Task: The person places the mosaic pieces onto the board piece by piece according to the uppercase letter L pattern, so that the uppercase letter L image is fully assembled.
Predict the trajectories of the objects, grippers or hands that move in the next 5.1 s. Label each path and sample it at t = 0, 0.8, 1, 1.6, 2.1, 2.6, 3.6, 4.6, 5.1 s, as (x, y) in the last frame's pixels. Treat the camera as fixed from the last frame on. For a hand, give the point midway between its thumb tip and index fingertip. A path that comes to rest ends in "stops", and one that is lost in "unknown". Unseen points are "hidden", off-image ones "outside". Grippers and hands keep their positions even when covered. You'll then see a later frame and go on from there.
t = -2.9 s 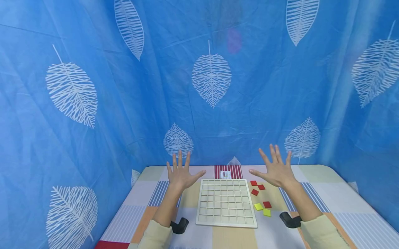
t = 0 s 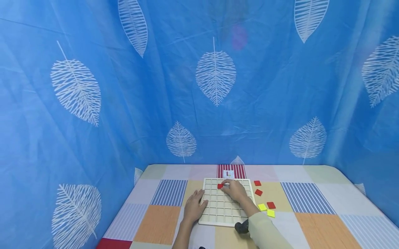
red square tile: (257, 183) (257, 183) (257, 183) (255, 183) (225, 184) (220, 190) stops
right hand: (223, 187) (244, 181) (255, 182) (257, 184) (227, 185) (221, 192) (218, 191) (245, 185) (261, 194)

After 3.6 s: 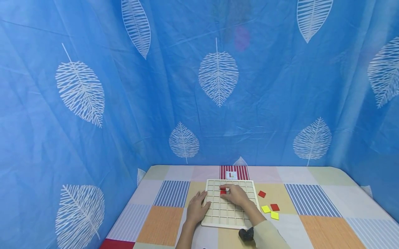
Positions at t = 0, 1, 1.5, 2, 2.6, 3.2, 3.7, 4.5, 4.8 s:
red square tile: (262, 194) (262, 194) (262, 193) (255, 190) (227, 197) (223, 199) stops
right hand: (221, 192) (248, 187) (264, 195) (258, 192) (229, 197) (225, 201) (225, 199) (257, 195) (273, 200)

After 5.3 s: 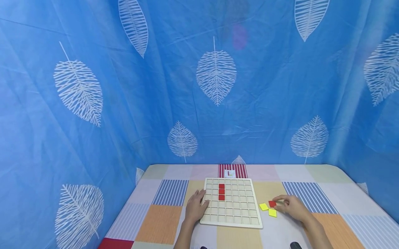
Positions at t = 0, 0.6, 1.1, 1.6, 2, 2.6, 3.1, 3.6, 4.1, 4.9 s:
red square tile: (272, 203) (252, 193) (228, 199) (223, 204) stops
yellow square tile: (264, 207) (264, 207) (264, 207) (264, 207) (264, 207) (264, 207) (264, 207) (265, 201) (245, 195) (231, 204)
right hand: (274, 205) (255, 195) (230, 201) (225, 205) (224, 205) (251, 199) (264, 207) (265, 203) (248, 197) (232, 205)

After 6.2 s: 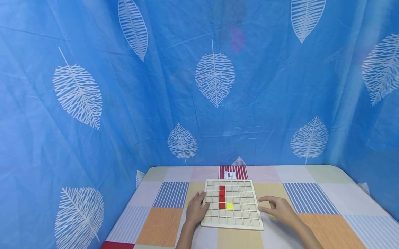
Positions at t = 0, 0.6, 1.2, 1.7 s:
yellow square tile: (273, 214) (273, 213) (268, 209) (242, 201)
right hand: (260, 206) (274, 215) (269, 210) (245, 203)

